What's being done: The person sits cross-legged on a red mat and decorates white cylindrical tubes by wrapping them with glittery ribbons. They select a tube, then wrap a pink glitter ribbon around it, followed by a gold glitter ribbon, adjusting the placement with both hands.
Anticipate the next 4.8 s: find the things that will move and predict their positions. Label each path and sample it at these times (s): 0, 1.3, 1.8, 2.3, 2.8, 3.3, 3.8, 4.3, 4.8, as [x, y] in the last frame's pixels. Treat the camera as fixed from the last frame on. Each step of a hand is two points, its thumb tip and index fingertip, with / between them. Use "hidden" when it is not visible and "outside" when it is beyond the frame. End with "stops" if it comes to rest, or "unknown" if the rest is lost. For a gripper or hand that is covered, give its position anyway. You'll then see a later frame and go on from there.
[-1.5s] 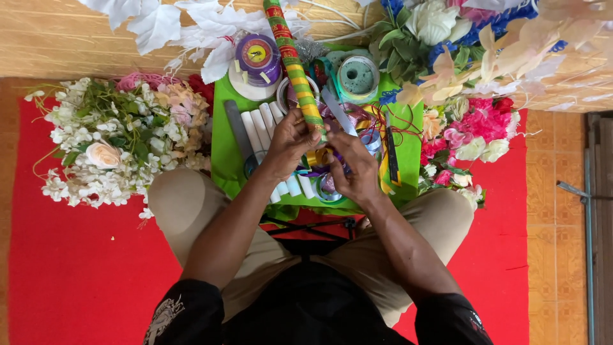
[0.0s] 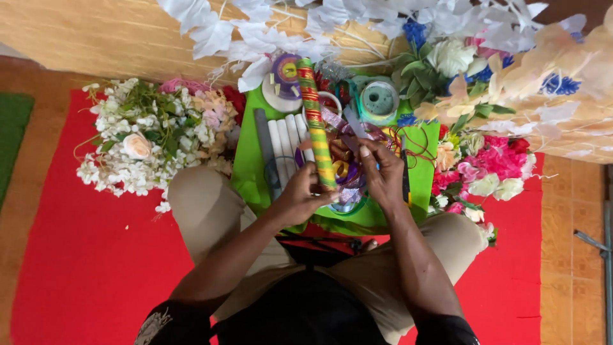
tube wrapped in green, yellow and red ribbon: [316, 125] [249, 145] [255, 146] [255, 145] [256, 154] stops
left hand: [338, 195]/[329, 173] [259, 191]/[243, 179] [259, 191]/[243, 171] [259, 184]/[245, 163] [274, 134]/[273, 120] [287, 131]/[287, 116] [287, 127]/[288, 120] [293, 136]/[284, 130] [287, 126]/[283, 123]
right hand: [366, 150]/[360, 140] [332, 177]/[325, 174] [338, 171]/[330, 166] [350, 161]/[343, 156] [356, 158]/[349, 153] [355, 157]/[348, 154] [356, 154]/[350, 149] [365, 151]/[358, 146] [374, 147]/[369, 142]

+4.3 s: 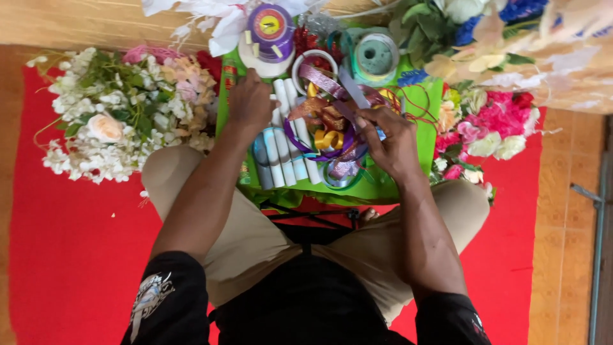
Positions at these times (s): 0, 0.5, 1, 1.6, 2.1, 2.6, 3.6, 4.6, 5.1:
white plastic tube: [282, 134] [281, 135] [260, 105] [251, 101] [237, 112] [245, 119] [253, 127] [242, 133] [250, 130]
gold satin ribbon: [328, 140] [328, 140] [328, 140] [328, 140] [328, 140] [328, 140] [374, 110] [335, 120] [339, 121]
left hand: [278, 105]/[267, 98] [270, 94]/[265, 91] [255, 77]/[246, 65] [206, 64]/[202, 60] [179, 64]/[190, 62] [201, 62]/[212, 68] [215, 63]/[229, 68] [225, 62]/[232, 69] [230, 65]/[241, 70]
right hand: [361, 118]/[352, 113] [371, 113]/[365, 107] [371, 114]/[367, 107] [393, 104]/[390, 97] [395, 105]/[394, 93] [351, 127]/[344, 129] [408, 97]/[406, 91] [349, 126]/[345, 114] [348, 133]/[344, 115]

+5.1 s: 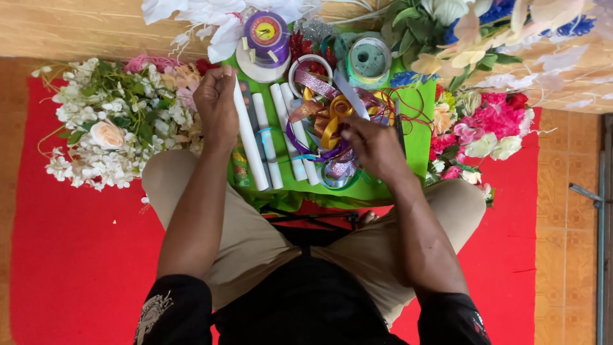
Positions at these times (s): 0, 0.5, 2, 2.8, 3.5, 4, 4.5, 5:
white plastic tube: [247, 131] [249, 134] [274, 174] [252, 149] [273, 128] [350, 84] [312, 120] [297, 99]
gold satin ribbon: [334, 123] [332, 116] [326, 114] [287, 112] [296, 94] [307, 101] [322, 95] [322, 95]
pink glitter ribbon: [341, 121] [341, 121] [341, 121] [341, 121] [341, 121] [341, 121] [341, 121] [347, 139]
left hand: [228, 70]/[238, 75] [228, 71]/[239, 74] [312, 127]/[316, 126] [248, 85]/[249, 85] [241, 85]/[243, 85] [276, 110]/[269, 115] [304, 126]/[315, 102] [297, 110]/[291, 96]
right hand: [343, 133]/[339, 116] [328, 137]/[323, 119] [314, 159]/[307, 155] [363, 115]/[360, 106] [311, 161]/[299, 142] [400, 104]/[383, 99] [359, 128]/[342, 118] [338, 176]/[329, 174]

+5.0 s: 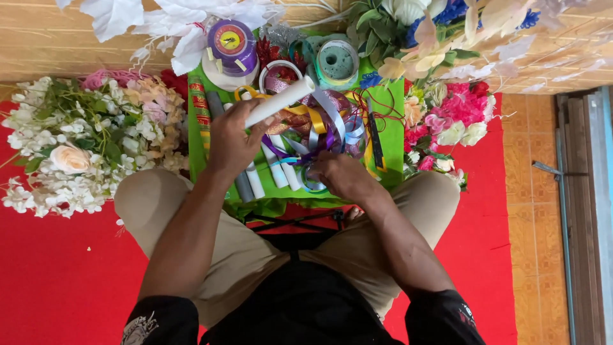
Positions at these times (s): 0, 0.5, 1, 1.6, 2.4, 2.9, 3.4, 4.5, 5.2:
white plastic tube: [268, 107] [267, 109] [269, 112] [272, 114] [277, 119] [286, 135] [241, 112] [229, 19] [102, 3]
pink glitter ribbon: [322, 144] [324, 150] [323, 151] [326, 144] [325, 140] [306, 147] [292, 123] [311, 75] [279, 45]
left hand: [270, 118]/[263, 104] [271, 120]/[263, 107] [273, 122]/[265, 110] [272, 122]/[267, 110] [285, 130]/[275, 128] [305, 142]/[294, 132] [280, 125]/[265, 134] [300, 66]/[279, 75] [261, 28]/[216, 50]
right hand: [317, 179]/[309, 178] [334, 152]/[327, 150] [329, 159]/[325, 154] [332, 151]/[330, 151] [341, 123]/[342, 122] [306, 136]/[306, 134] [327, 125]/[324, 113] [344, 118]/[343, 105] [352, 117]/[353, 102]

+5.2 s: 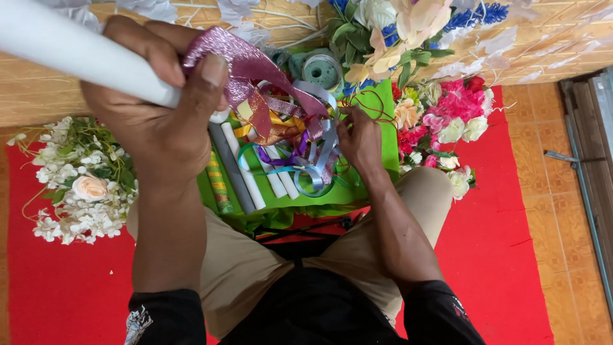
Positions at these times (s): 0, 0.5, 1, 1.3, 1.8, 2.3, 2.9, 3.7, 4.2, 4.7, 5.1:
white plastic tube: [81, 53] [64, 99] [84, 123] [241, 74] [256, 115] [282, 121] [291, 141] [278, 128] [265, 126] stops
pink glitter ribbon: [244, 67] [201, 73] [248, 113] [298, 131] [298, 136] [301, 142] [309, 143] [306, 148] [295, 148] stops
left hand: [215, 55]/[179, 78] [172, 69]/[109, 105] [227, 107]/[172, 116] [280, 114]/[264, 120] [273, 137]/[262, 140] [273, 135]/[281, 138] [288, 148]/[288, 137] [290, 141]/[289, 136] [290, 143]/[286, 140] [290, 148]/[285, 143] [289, 151]/[286, 144]
right hand: [341, 124]/[341, 111] [322, 128]/[322, 118] [324, 131]/[313, 126] [334, 125]/[326, 112] [329, 127]/[322, 114] [331, 127]/[324, 122] [329, 124]/[331, 111] [319, 130]/[323, 121] [301, 145]/[301, 142] stops

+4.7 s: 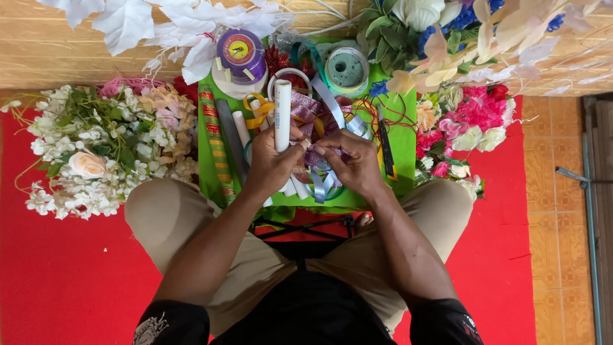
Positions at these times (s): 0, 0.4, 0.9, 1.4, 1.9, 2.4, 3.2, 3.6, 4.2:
white plastic tube: [283, 122] [283, 121] [283, 121] [285, 122] [285, 122] [283, 121] [285, 123] [285, 122] [290, 147]
left hand: [306, 147]/[302, 141] [304, 150]/[302, 142] [302, 151]/[302, 141] [306, 149]/[303, 142] [308, 148]/[304, 141] [304, 147]/[302, 141] [307, 147]/[303, 142] [305, 142]/[303, 139] [295, 132]/[304, 137]
right hand: [318, 146]/[314, 146] [319, 144]/[315, 143] [321, 142]/[317, 141] [320, 142]/[318, 142] [318, 144]/[317, 143] [320, 142]/[318, 142] [318, 143]/[316, 143] [320, 142]/[318, 141] [335, 131]/[341, 133]

